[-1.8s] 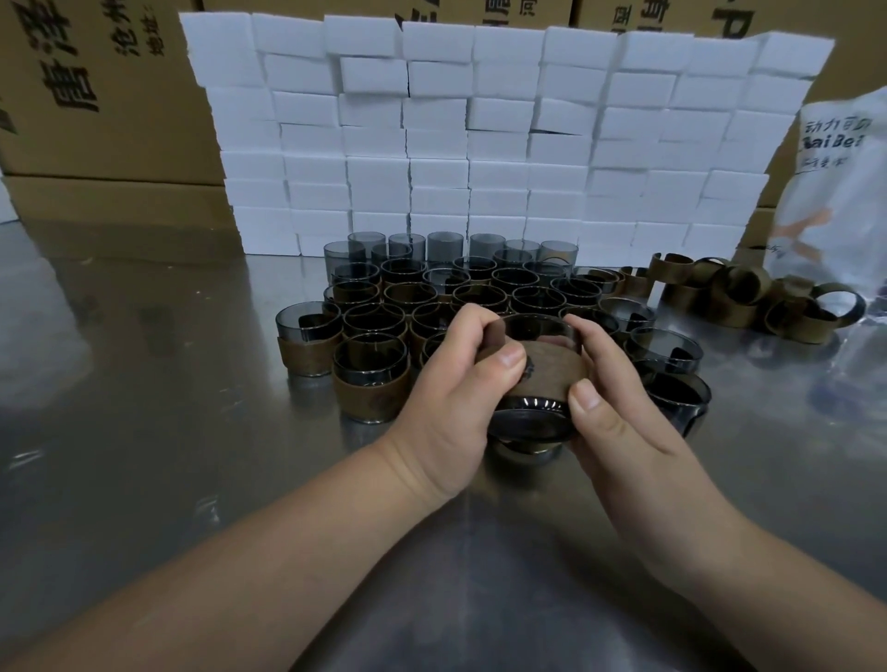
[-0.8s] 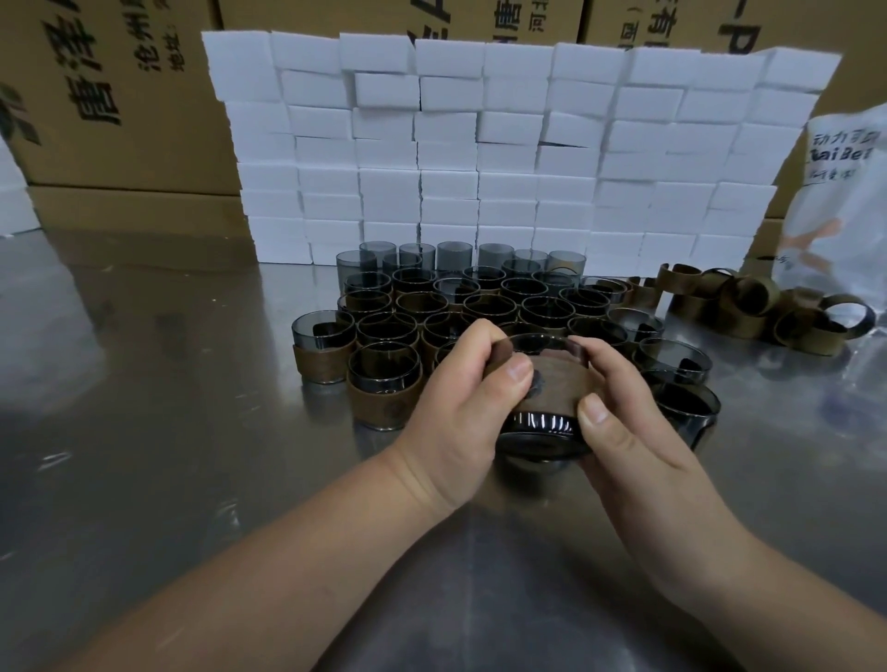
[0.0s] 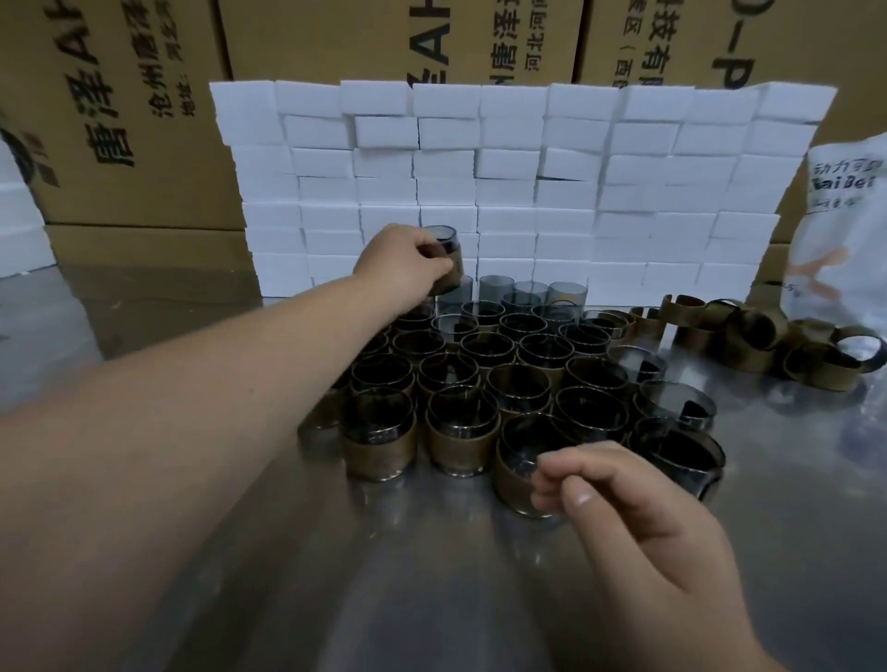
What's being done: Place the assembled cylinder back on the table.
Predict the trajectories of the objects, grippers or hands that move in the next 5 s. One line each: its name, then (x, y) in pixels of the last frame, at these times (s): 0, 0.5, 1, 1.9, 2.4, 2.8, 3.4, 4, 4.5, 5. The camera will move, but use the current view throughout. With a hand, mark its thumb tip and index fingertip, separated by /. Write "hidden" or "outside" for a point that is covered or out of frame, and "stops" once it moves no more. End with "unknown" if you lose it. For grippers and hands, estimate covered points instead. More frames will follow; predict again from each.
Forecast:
dark glass cup with brown sleeve: (442, 258) (455, 277) (444, 310) stops
dark glass cup: hidden hidden hidden (363, 296) (419, 205) (482, 256) (442, 392) (455, 408) (488, 433) (485, 424)
brown paper ring: hidden hidden hidden hidden (751, 331) (783, 273) (572, 431) (542, 482) (557, 457) (529, 497)
left hand: (445, 253)/(446, 255) (465, 268)/(456, 274) (455, 290)/(436, 304) (359, 289)/(352, 301) (381, 187)/(391, 205) (430, 213)/(455, 250) (439, 379)/(413, 369) (473, 413)/(441, 340) (504, 482)/(476, 353) (478, 415)/(480, 352)
right hand: (565, 490)/(524, 463) (557, 423)/(516, 430) (740, 304)/(738, 289) (748, 382)/(747, 333) (750, 364)/(773, 343) (763, 307)/(821, 284) (555, 401)/(515, 407) (502, 450)/(487, 469) (537, 473)/(477, 439) (510, 524)/(452, 458)

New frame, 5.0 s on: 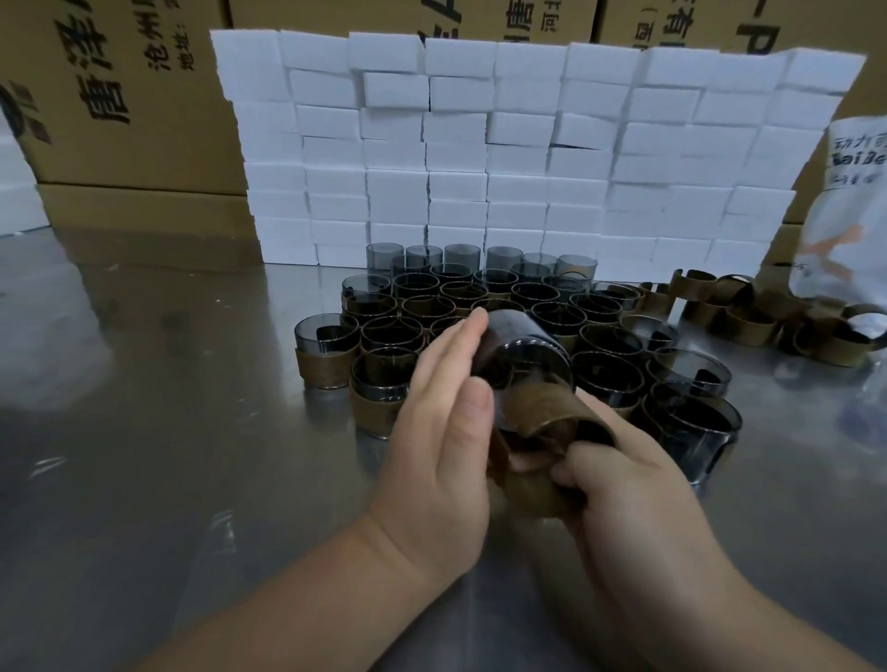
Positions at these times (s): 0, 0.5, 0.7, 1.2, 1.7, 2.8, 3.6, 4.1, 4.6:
dark glass cup: (520, 360) (523, 363) (516, 360) (516, 368) (540, 375) (539, 348) (537, 346) (544, 347) (554, 348)
brown paper ring: (552, 446) (631, 410) (608, 421) (623, 465) (630, 419) (561, 425) (538, 406) (535, 395) (542, 389)
left hand: (507, 358)/(504, 302) (541, 390)/(518, 309) (535, 391)/(513, 306) (537, 399)/(522, 306) (560, 418)/(553, 327) (506, 397)/(502, 300) (481, 389)/(482, 305) (489, 376)/(489, 292) (493, 372)/(497, 312)
right hand: (529, 475)/(475, 406) (603, 420)/(593, 352) (587, 422)/(599, 387) (633, 440)/(627, 415) (632, 389)/(608, 355) (526, 521)/(562, 320) (560, 566)/(578, 324) (529, 460)/(585, 329) (521, 482)/(583, 324)

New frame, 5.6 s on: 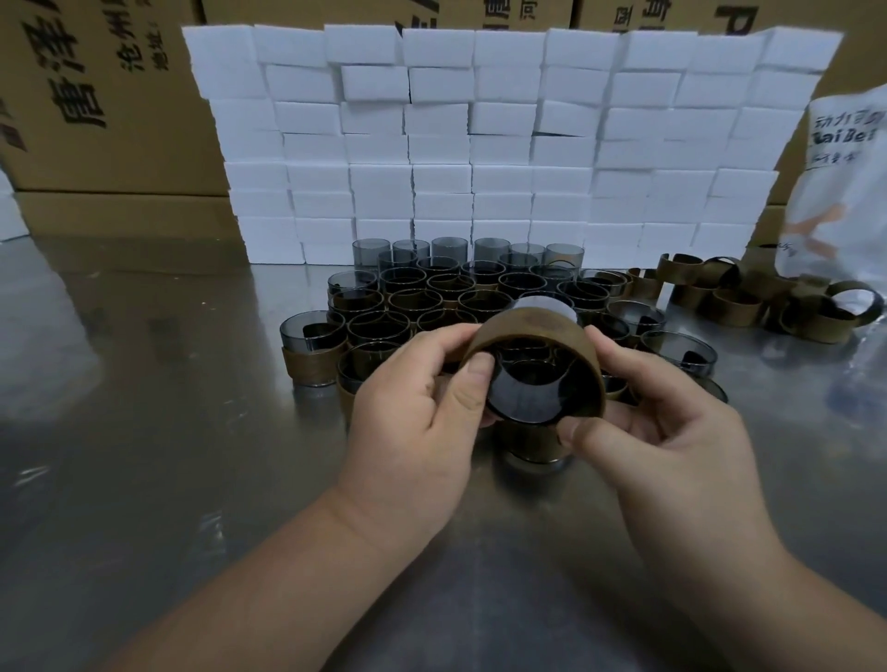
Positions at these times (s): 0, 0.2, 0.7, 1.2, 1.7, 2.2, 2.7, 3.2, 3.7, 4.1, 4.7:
dark glass cup: (538, 356) (539, 355) (541, 355) (534, 357) (537, 360) (544, 366) (513, 387) (511, 395) (511, 401) stops
brown paper ring: (536, 367) (538, 365) (550, 362) (536, 358) (539, 360) (544, 360) (513, 382) (511, 402) stops
left hand: (501, 346)/(503, 317) (493, 349)/(505, 320) (515, 348)/(506, 304) (471, 336)/(533, 352) (475, 339)/(528, 346) (490, 346)/(541, 323) (495, 378)/(509, 322) (524, 398)/(512, 351) (523, 395)/(517, 369) (523, 390)/(514, 378) (486, 368)/(519, 377)
right hand: (540, 419)/(572, 330) (538, 426)/(568, 339) (558, 423)/(579, 326) (584, 379)/(542, 332) (606, 372)/(535, 321) (603, 369)/(526, 320) (553, 428)/(547, 325) (547, 431)/(531, 340) (546, 433)/(529, 349) (547, 430)/(529, 350) (532, 429)/(526, 347)

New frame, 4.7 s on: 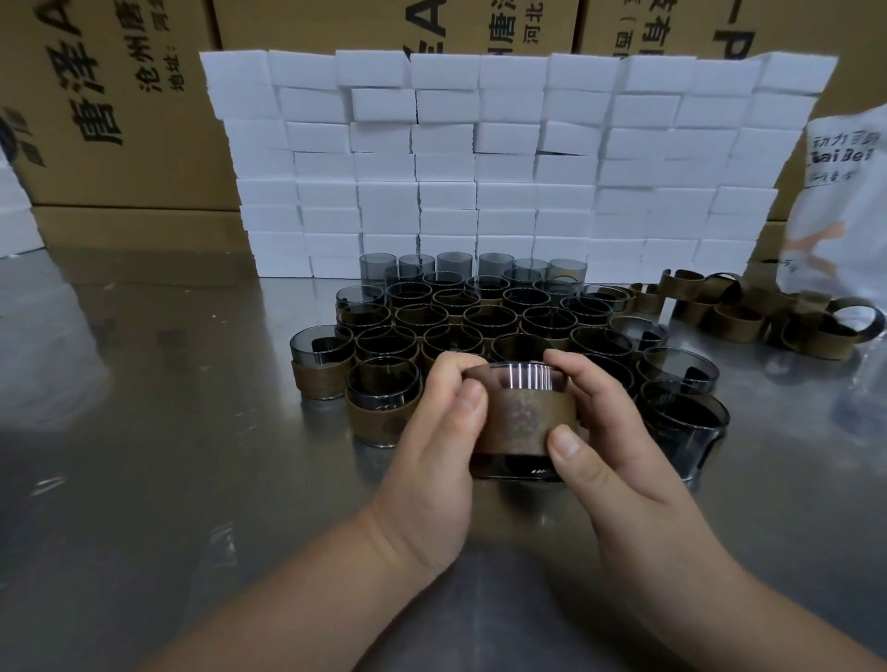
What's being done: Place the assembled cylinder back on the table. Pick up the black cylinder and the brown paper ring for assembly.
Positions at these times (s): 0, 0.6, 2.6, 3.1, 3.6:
dark glass cup: (520, 420) (511, 413) (622, 309) stops
brown paper ring: (520, 421) (513, 434) (622, 318) stops
left hand: (493, 386)/(524, 394) (483, 387)/(488, 299) (508, 412)/(510, 411) stops
right hand: (537, 445)/(531, 366) (500, 489)/(509, 376) (803, 118)/(805, 107) unknown

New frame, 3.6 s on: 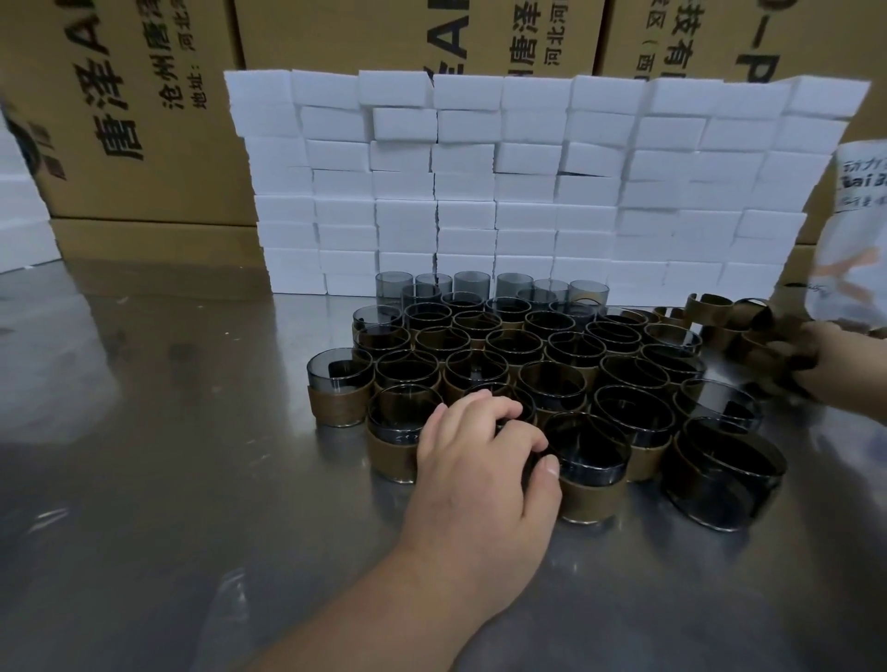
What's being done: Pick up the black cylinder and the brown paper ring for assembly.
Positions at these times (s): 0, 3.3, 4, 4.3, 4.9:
dark glass cup: hidden (579, 313) (604, 379) (641, 382) (612, 369)
brown paper ring: (793, 355) (754, 423) (656, 433) (665, 430) (619, 416)
left hand: (547, 453)/(545, 446) (496, 271)/(535, 314) (554, 350)/(572, 322) (726, 483)/(559, 315) (581, 419)/(556, 314)
right hand: (792, 377)/(800, 355) (813, 402)/(794, 318) (678, 409)/(636, 366) (693, 414)/(646, 376) (598, 475)/(640, 364)

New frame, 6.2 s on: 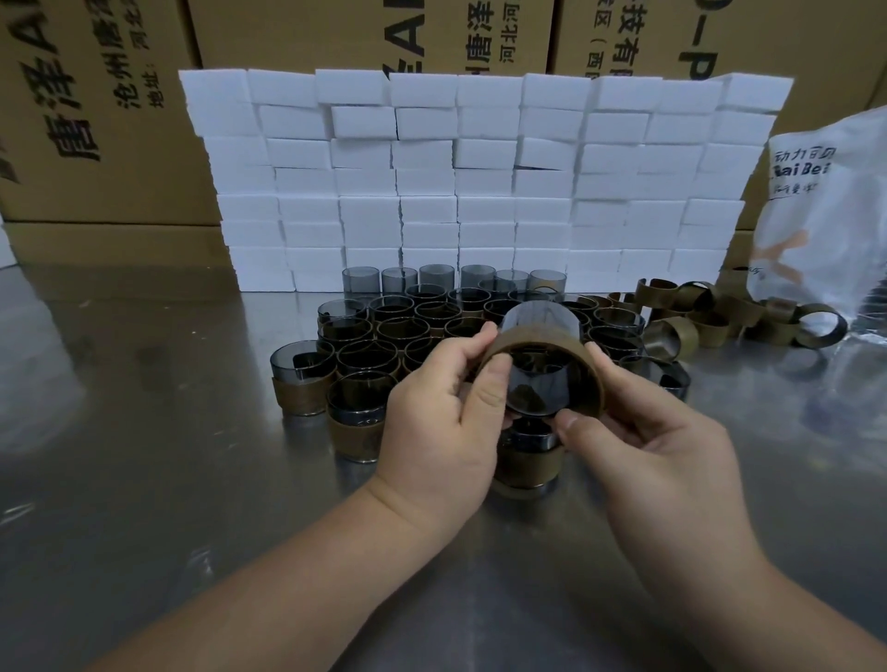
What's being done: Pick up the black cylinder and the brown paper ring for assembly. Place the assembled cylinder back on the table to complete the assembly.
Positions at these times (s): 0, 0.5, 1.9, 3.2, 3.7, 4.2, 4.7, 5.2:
dark glass cup: (541, 356) (543, 362) (540, 393) (542, 381) (542, 379) (363, 176) (283, 268) (365, 289)
brown paper ring: (541, 376) (546, 369) (540, 379) (542, 369) (542, 368) (376, 189) (291, 279) hidden
left hand: (503, 356)/(504, 317) (515, 354)/(499, 323) (485, 377)/(526, 346) (570, 401)/(511, 287) (559, 390)/(518, 292) (392, 167)/(360, 180) (294, 263)/(271, 295) (379, 293)/(377, 304)
right hand: (544, 417)/(571, 345) (548, 414)/(570, 350) (590, 392)/(548, 339) (597, 413)/(601, 318) (602, 418)/(596, 319) (550, 433)/(560, 335) (512, 456)/(472, 414) (684, 303)/(646, 268)

